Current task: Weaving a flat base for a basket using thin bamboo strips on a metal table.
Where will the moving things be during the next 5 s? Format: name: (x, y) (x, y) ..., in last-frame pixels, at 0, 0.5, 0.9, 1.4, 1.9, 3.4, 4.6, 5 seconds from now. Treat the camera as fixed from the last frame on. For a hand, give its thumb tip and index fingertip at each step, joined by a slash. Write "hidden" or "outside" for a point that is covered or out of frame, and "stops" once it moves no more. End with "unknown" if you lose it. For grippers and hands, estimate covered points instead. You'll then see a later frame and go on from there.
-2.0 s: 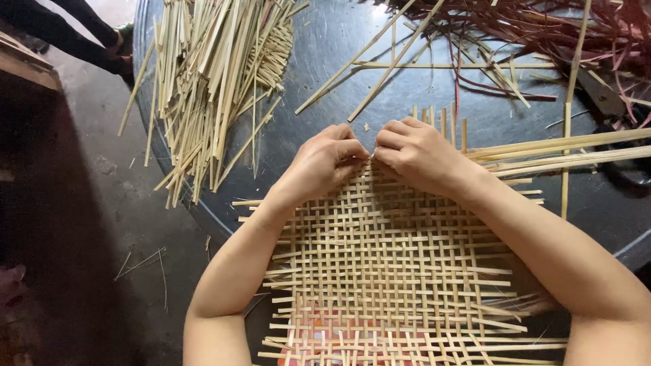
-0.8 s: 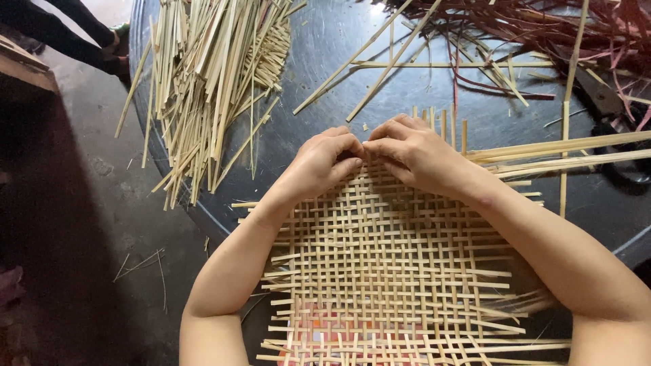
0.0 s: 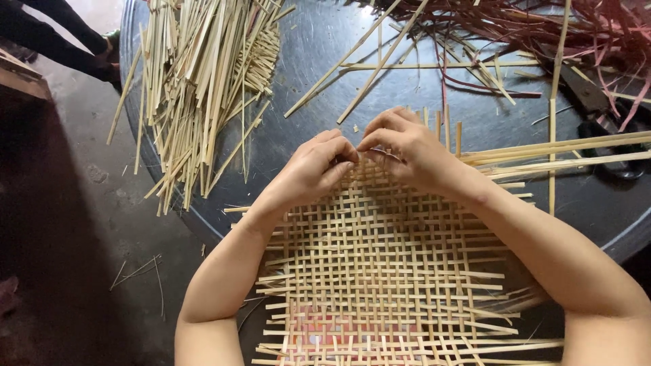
right hand: (365, 152)/(360, 150) (359, 151)/(369, 153) (356, 152)/(359, 154) (354, 157)/(361, 156) (357, 154)/(361, 152) (371, 157)/(378, 159) (385, 163)/(385, 161) (382, 158)/(384, 159)

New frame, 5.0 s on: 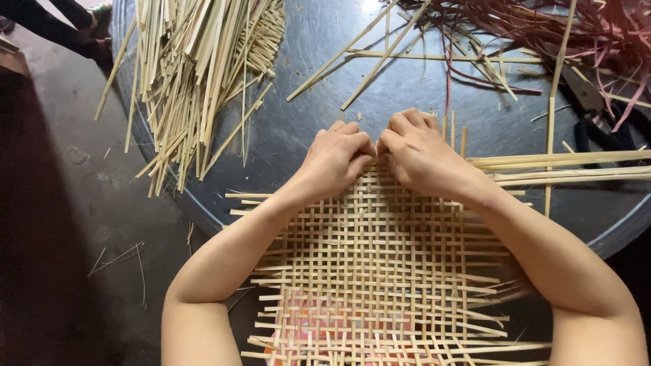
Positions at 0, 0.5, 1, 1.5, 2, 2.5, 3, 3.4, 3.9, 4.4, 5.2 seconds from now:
left hand: (369, 160)/(366, 158) (371, 170)/(367, 167) (372, 164)/(372, 162) (366, 167)/(360, 163) (364, 169)/(360, 164) (367, 168)/(362, 164) (370, 168)/(364, 163) (368, 164)/(363, 160) (355, 125)/(361, 119) (212, 81)/(215, 84) (242, 52)/(238, 67)
right hand: (389, 156)/(392, 157) (381, 159)/(390, 153) (391, 155)/(389, 152) (382, 165)/(382, 159) (380, 154)/(383, 153) (382, 149)/(377, 149) (385, 156)/(386, 153) (390, 153)/(388, 147) (388, 164)/(380, 162) (420, 126)/(406, 113) (442, 106)/(427, 97)

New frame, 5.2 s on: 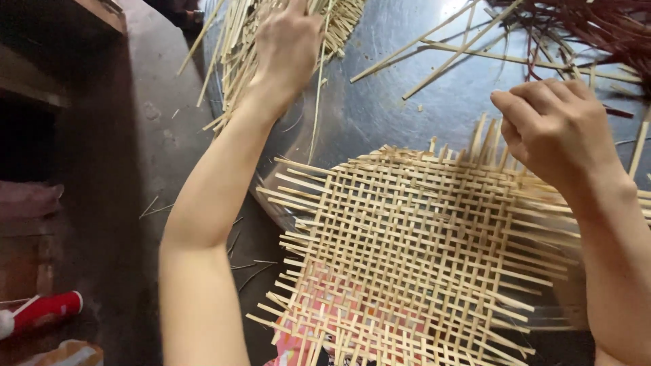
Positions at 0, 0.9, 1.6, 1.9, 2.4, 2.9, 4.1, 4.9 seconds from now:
long thin bamboo strip: hidden (467, 75) (527, 154) (604, 149) (581, 158) (567, 157) (566, 171) (570, 170)
left hand: (316, 26)/(310, 41) (500, 106)/(488, 86) (431, 115)/(436, 112) (418, 117)/(420, 112) (418, 151)/(421, 147) (424, 128)/(428, 139) (421, 154)/(419, 150) (419, 155)/(415, 157)
right hand: (510, 110)/(496, 97) (488, 149)/(483, 105) (476, 136)/(466, 136) (520, 118)/(510, 122) (510, 159)/(503, 166) (510, 149)/(523, 163) (473, 150)/(459, 148) (468, 150)/(461, 153)

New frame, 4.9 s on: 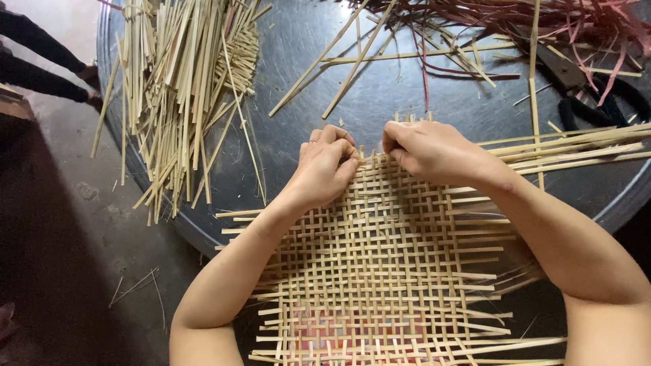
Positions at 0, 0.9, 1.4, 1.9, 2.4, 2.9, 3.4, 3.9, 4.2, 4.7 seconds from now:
long thin bamboo strip: (483, 142) (489, 149) (492, 151) (492, 151) stops
left hand: (355, 166)/(353, 169) (354, 166)/(351, 165) (357, 167)/(354, 173) (356, 168)/(359, 168) (355, 171)/(364, 162) (358, 166)/(363, 159) (354, 163)/(363, 155) (358, 167)/(366, 160) (366, 168)/(370, 161) (370, 164)/(369, 160)

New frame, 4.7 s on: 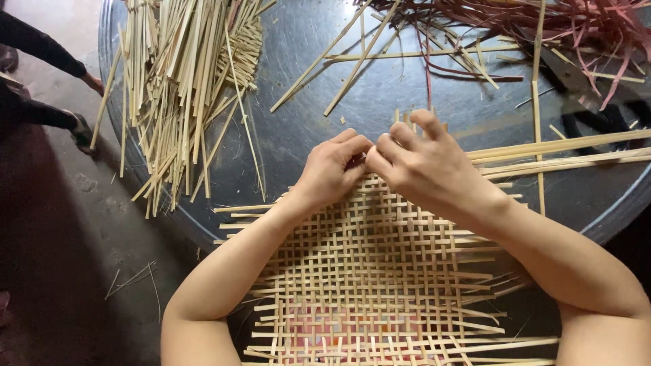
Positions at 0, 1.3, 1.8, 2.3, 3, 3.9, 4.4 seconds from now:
long thin bamboo strip: (498, 151) (499, 66) (501, 93) (456, 95) (504, 132) (506, 151) (520, 149)
left hand: (370, 162)/(370, 158) (369, 160)/(369, 154) (370, 159)/(370, 153) (371, 162)/(370, 157) (369, 166)/(371, 158) (354, 145)/(364, 138) (374, 155)/(380, 151)
right hand: (389, 151)/(386, 159) (386, 166)/(386, 152) (379, 158)/(388, 155) (384, 169)/(379, 166) (388, 160)/(388, 156) (393, 164)/(392, 161) (407, 158)/(407, 152)

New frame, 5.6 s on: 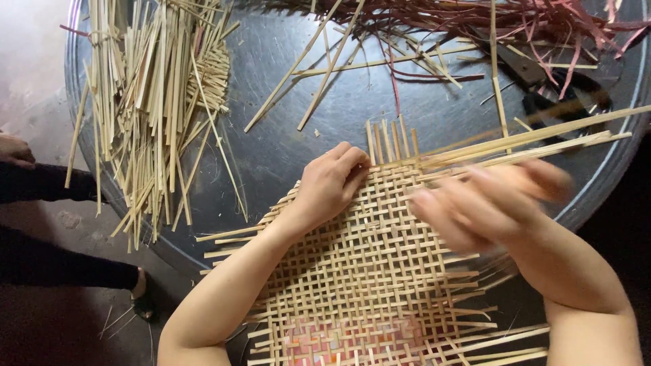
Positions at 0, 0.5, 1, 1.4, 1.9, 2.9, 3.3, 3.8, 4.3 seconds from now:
long thin bamboo strip: (493, 130) (515, 141) (521, 158) (514, 165) (452, 84) (482, 91) (472, 108) (476, 132) (489, 140)
left hand: (367, 170)/(365, 168) (363, 173)/(363, 171) (364, 171)/(365, 169) (362, 171)/(362, 166) (363, 169)/(361, 164) (369, 172)/(369, 162) (370, 171)/(370, 160) (373, 180)/(372, 167) (374, 185)/(371, 169)
right hand: (510, 176)/(502, 209) (574, 35)/(490, 23) (365, 131)/(371, 117) (365, 133)/(369, 120) (380, 141)/(390, 144) (387, 142)/(384, 133) (384, 156)/(392, 151) (384, 163)/(393, 159) (385, 169)/(391, 164)

